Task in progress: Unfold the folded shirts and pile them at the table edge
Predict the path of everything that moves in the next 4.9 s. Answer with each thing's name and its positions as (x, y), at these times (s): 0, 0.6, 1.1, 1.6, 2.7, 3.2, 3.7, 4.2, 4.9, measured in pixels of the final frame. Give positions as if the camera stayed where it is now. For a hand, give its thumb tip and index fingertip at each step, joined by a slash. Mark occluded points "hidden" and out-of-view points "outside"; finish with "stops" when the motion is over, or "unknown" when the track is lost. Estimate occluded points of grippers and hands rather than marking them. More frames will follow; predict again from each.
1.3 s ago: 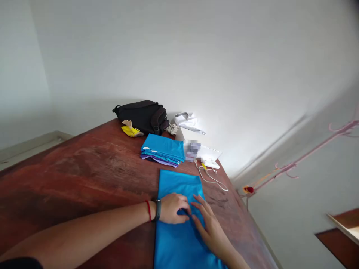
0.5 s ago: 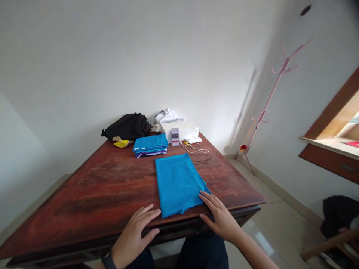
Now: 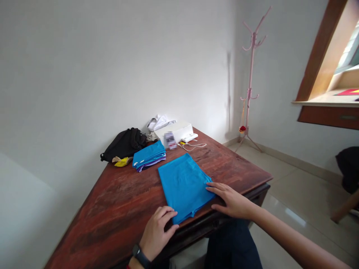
blue T-shirt with white print: (185, 187) (188, 194) (191, 198) (186, 186) (190, 186) (186, 185) (186, 184) (184, 184) (183, 183)
left hand: (175, 225)/(179, 215) (172, 236)/(177, 230) (171, 235)/(177, 227) (163, 181)/(162, 176) (190, 186)/(186, 173) (191, 198)/(187, 177) (188, 191)/(184, 175) (183, 188)/(181, 175) (179, 190)/(176, 176)
right hand: (213, 206)/(205, 189) (223, 208)/(211, 198) (222, 202)/(218, 199) (191, 164)/(197, 167) (190, 177)/(188, 170) (182, 177)/(178, 169) (183, 176)/(183, 169) stops

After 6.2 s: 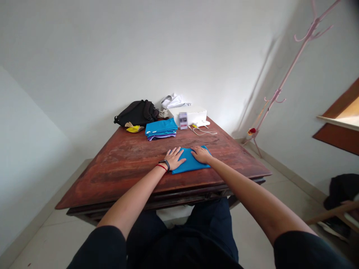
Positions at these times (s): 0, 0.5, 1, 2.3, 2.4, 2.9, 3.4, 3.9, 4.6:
blue T-shirt with white print: (189, 160) (190, 158) (189, 161) (156, 110) (158, 121) (158, 124) (161, 125) stops
left hand: (186, 159)/(184, 150) (173, 152)/(172, 147) (177, 155)/(172, 153) (147, 110)/(143, 111) (150, 120)/(147, 120) (149, 128)/(148, 128) (161, 121)/(162, 120) (177, 125)/(174, 121) (173, 120)/(169, 118)

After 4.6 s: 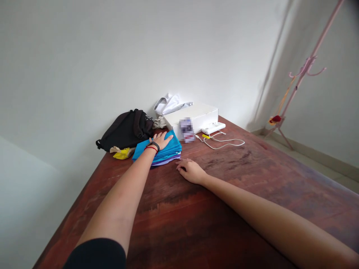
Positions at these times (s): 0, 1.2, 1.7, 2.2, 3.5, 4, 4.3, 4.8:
left hand: (173, 134)/(167, 130) (172, 137)/(166, 131) (172, 137)/(166, 131) (172, 137)/(166, 131) (179, 191)/(181, 177) (180, 191)/(181, 180) stops

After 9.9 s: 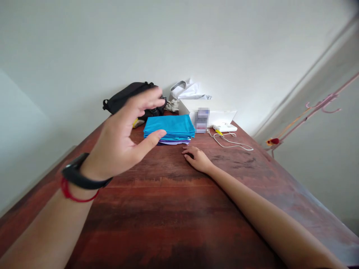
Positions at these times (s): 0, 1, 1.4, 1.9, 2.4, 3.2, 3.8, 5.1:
blue T-shirt with white print: (169, 125) (169, 125) (169, 125) (169, 125) (170, 123) (164, 140) (155, 164) (157, 167)
left hand: (162, 132)/(163, 108) (149, 131)/(148, 130) (149, 133)/(147, 130) (146, 129)/(147, 129) (151, 133)/(148, 125) unknown
right hand: (186, 155)/(182, 154) (186, 155)/(182, 154) (186, 155)/(181, 153) (186, 155)/(182, 154) (186, 156)/(181, 154) (186, 156)/(181, 154) (187, 150)/(183, 150) (208, 142)/(200, 131)

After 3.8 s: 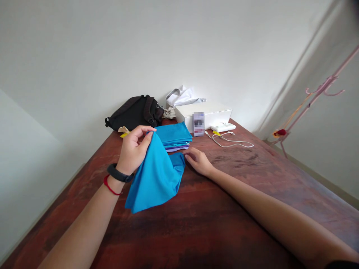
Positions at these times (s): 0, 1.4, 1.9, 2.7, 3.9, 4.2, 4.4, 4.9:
blue T-shirt with white print: (156, 173) (157, 176) (174, 182) (169, 200) (129, 172) (178, 157) (184, 163) (184, 165)
left hand: (154, 133)/(157, 131) (132, 150)/(139, 148) (153, 143)/(154, 141) (178, 164)/(176, 164) unknown
right hand: (186, 156)/(182, 156) (201, 147)/(192, 137) (206, 133)/(204, 120) (180, 169)/(172, 149) (207, 140)/(201, 137) (249, 115)/(243, 105) (237, 115)/(233, 108) (241, 113)/(236, 109)

